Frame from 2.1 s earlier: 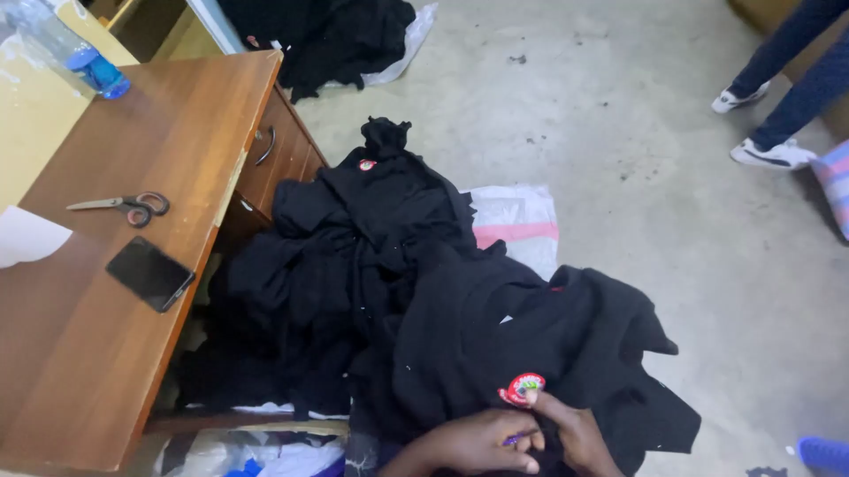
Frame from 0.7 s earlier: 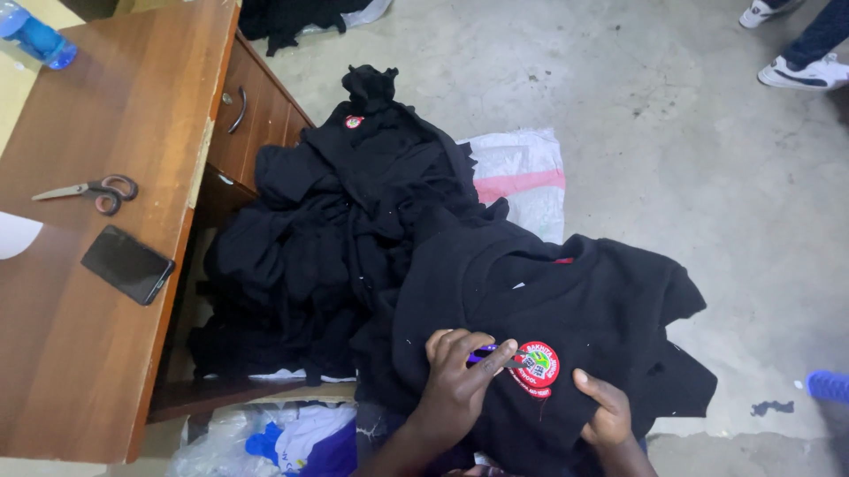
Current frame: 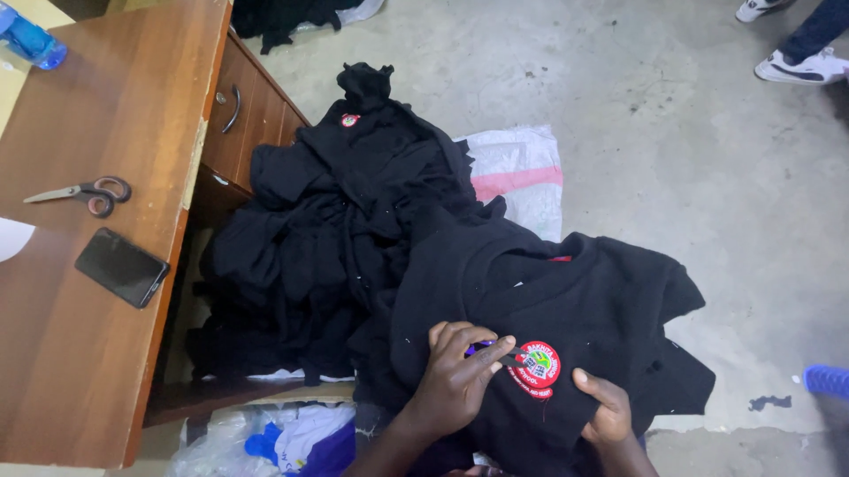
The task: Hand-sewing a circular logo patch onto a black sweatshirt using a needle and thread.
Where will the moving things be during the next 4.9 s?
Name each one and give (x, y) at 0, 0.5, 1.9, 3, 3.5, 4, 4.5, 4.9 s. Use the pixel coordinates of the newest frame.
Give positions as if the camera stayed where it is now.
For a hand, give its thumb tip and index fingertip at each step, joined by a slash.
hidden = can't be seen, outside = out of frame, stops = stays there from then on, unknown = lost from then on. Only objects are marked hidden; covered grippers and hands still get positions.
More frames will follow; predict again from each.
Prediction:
purple-handled thread snips: (492, 352) (495, 349) (503, 344) (510, 338) (511, 343) (512, 366) (518, 371) (519, 374)
left hand: (496, 361)/(511, 340) (498, 352)/(513, 350) (502, 352)/(518, 343) (509, 341)/(526, 340) (506, 343)/(531, 346) (515, 373)/(518, 351) (522, 376)/(520, 360) (519, 378)/(519, 364)
right hand: (579, 371)/(548, 357) (578, 375)/(544, 363) (579, 373)/(545, 360) (573, 373)/(539, 355) (573, 371)/(541, 356) (574, 374)/(536, 368) (568, 383)/(561, 375) (569, 378)/(555, 376)

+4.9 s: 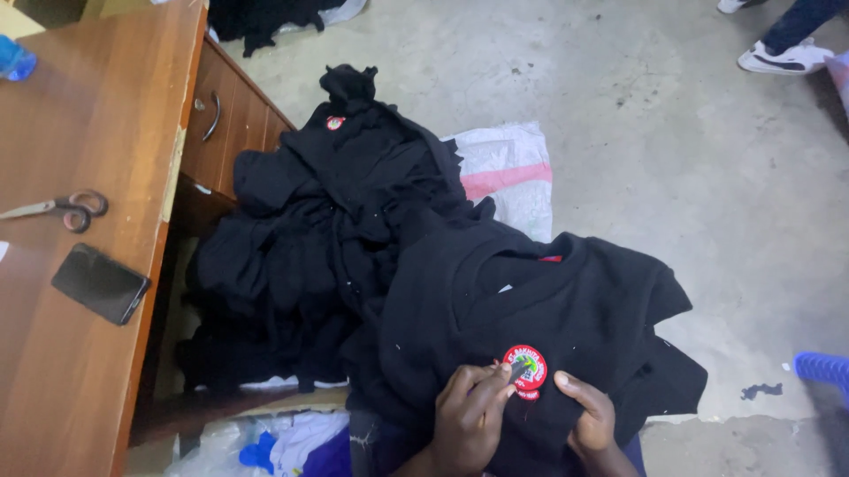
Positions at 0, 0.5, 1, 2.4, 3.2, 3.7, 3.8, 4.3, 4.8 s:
left hand: (508, 383)/(508, 369) (509, 387)/(507, 372) (510, 383)/(508, 369) (512, 397)/(505, 376) (512, 400)/(507, 377) (509, 396)/(506, 374) (514, 397)/(505, 373) (510, 392)/(506, 372) (506, 394)/(500, 373)
right hand: (561, 377)/(548, 376) (558, 382)/(547, 381) (550, 396)/(556, 377) (556, 387)/(563, 367) (556, 382)/(559, 367) stops

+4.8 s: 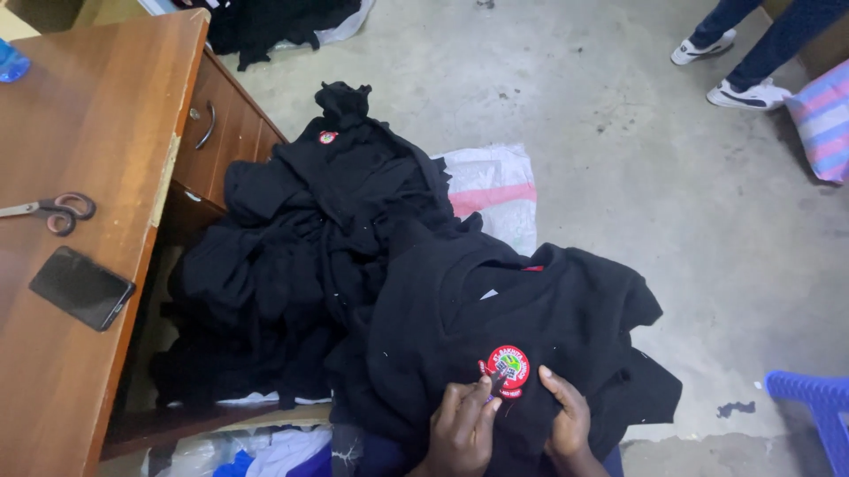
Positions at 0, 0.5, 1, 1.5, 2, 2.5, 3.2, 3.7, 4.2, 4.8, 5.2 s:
left hand: (494, 401)/(488, 380) (492, 397)/(491, 375) (496, 406)/(489, 383) (497, 401)/(493, 379) (490, 397)/(486, 378) (487, 404)/(485, 385) (491, 402)/(489, 384) (487, 402)/(493, 382) (482, 400)/(480, 384) (474, 397)/(477, 379) (481, 396)/(481, 379)

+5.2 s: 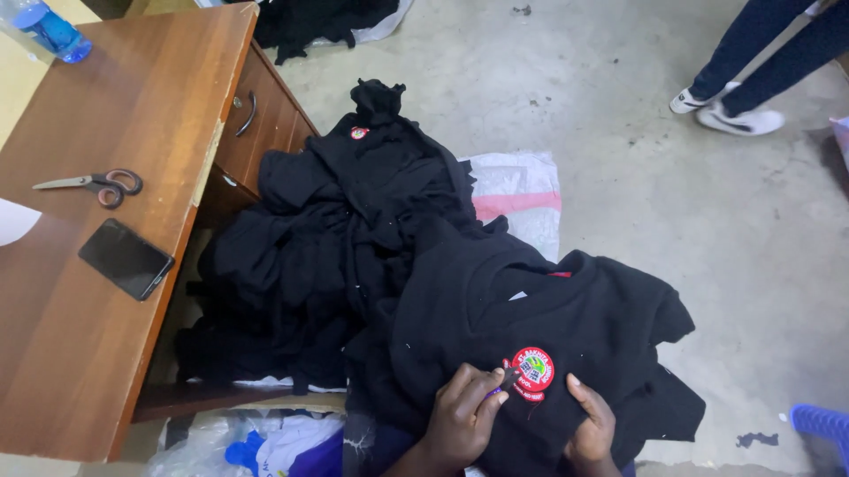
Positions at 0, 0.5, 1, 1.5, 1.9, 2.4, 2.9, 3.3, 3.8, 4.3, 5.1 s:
purple-handled thread snips: (501, 384) (502, 382) (499, 380) (504, 379) (495, 375) (490, 366) (492, 358) (492, 355) (489, 354) (493, 356) (497, 353)
left hand: (501, 391)/(503, 375) (497, 390)/(500, 372) (500, 382)/(502, 369) (500, 382)/(507, 369) (495, 386)/(497, 364) (487, 371)/(495, 356) (489, 363)/(503, 351) (488, 361)/(499, 350) (487, 362)/(499, 347) (490, 361)/(502, 349) (494, 352)/(502, 353)
right hand: (565, 393)/(570, 377) (575, 380)/(548, 374) (576, 380)/(551, 372) (577, 385)/(554, 375) (580, 382)/(557, 373) (583, 383)/(557, 367) (581, 380)/(555, 368) (583, 380)/(554, 372) (582, 381)/(551, 375) (582, 383)/(560, 372) (584, 378)/(550, 365)

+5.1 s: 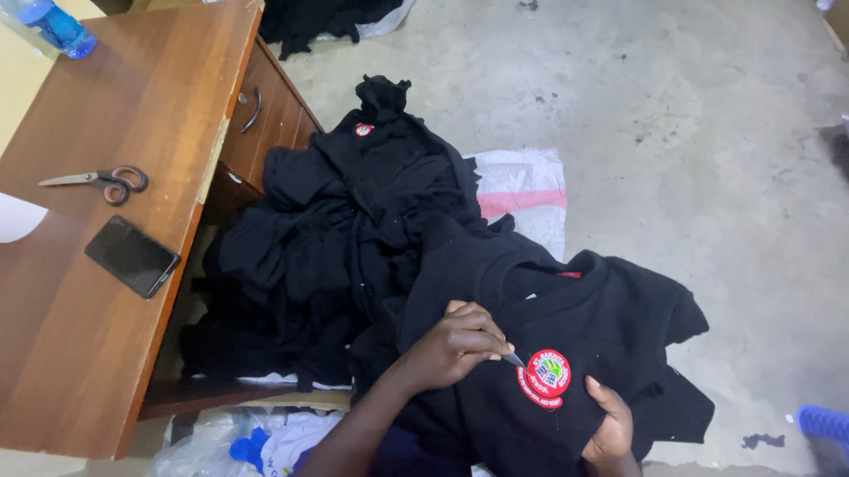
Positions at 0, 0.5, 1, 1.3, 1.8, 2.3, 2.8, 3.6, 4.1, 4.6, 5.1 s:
purple-handled thread snips: (505, 355) (509, 401) (508, 402) (525, 403) (509, 397) (513, 392) (508, 396) (512, 385) (525, 385) (528, 375) (527, 402)
left hand: (502, 354)/(511, 355) (513, 408)/(510, 381) (517, 405)/(512, 381) (528, 411)/(523, 384) (508, 403)/(503, 382) (515, 400)/(513, 379) (521, 406)/(515, 381) (514, 390)/(531, 380) (528, 394)/(532, 389) (530, 382)/(537, 377) (538, 408)/(539, 382)
right hand: (591, 380)/(558, 366) (590, 382)/(564, 370) (585, 380)/(553, 371) (584, 381)/(551, 378) (585, 383)/(565, 374) (588, 385)/(559, 376) (584, 385)/(555, 374) (577, 381)/(558, 373) (573, 381)/(559, 373) (572, 384)/(552, 376) (555, 416)/(567, 389)

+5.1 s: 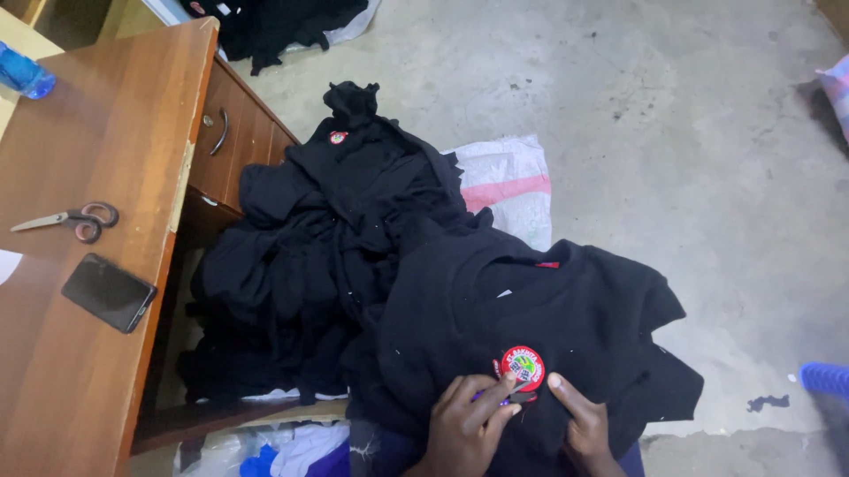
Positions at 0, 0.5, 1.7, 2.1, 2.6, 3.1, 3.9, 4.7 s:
purple-handled thread snips: (505, 397) (511, 405) (517, 390) (524, 394) (520, 387) stops
right hand: (545, 405)/(554, 377) (549, 398)/(555, 372) (546, 401)/(552, 376) (553, 381)/(539, 377) (552, 391)/(549, 378) (548, 407)/(556, 384) (555, 383)/(544, 380) (555, 386)/(550, 380)

